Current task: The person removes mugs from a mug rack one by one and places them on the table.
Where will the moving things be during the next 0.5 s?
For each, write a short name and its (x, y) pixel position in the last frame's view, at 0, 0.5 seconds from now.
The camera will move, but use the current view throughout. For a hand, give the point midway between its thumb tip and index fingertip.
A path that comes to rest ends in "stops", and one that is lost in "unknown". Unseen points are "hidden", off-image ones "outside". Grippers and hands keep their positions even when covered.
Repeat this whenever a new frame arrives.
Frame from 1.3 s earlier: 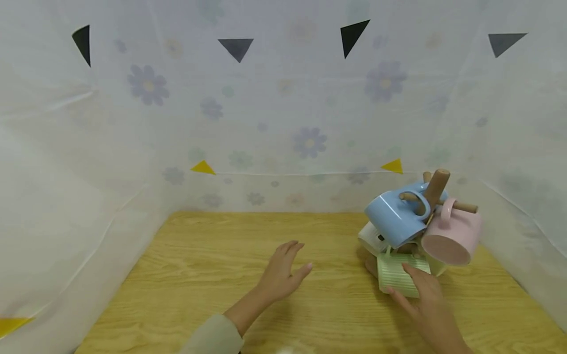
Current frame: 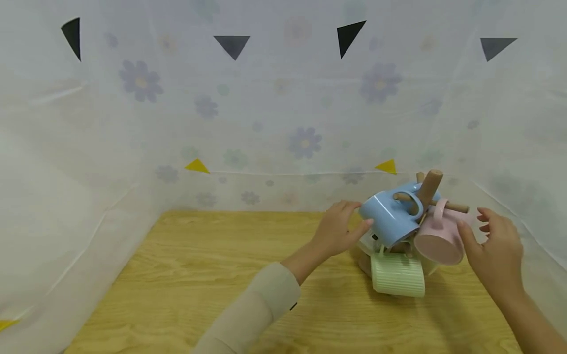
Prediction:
left hand: (371, 213) (391, 195)
right hand: (473, 216) (456, 207)

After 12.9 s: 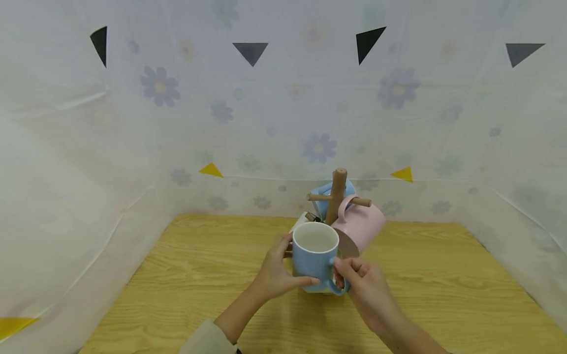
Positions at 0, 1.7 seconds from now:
light blue mug with white interior: (315, 257) (409, 282)
left hand: (314, 254) (316, 197)
right hand: (339, 267) (439, 300)

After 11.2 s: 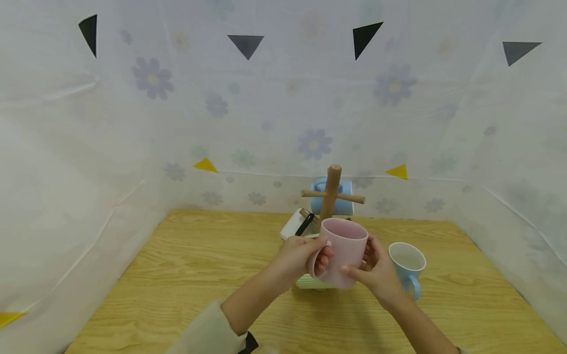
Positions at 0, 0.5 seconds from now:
pink mug: (342, 253) (314, 251)
left hand: (334, 248) (309, 254)
right hand: (350, 249) (342, 237)

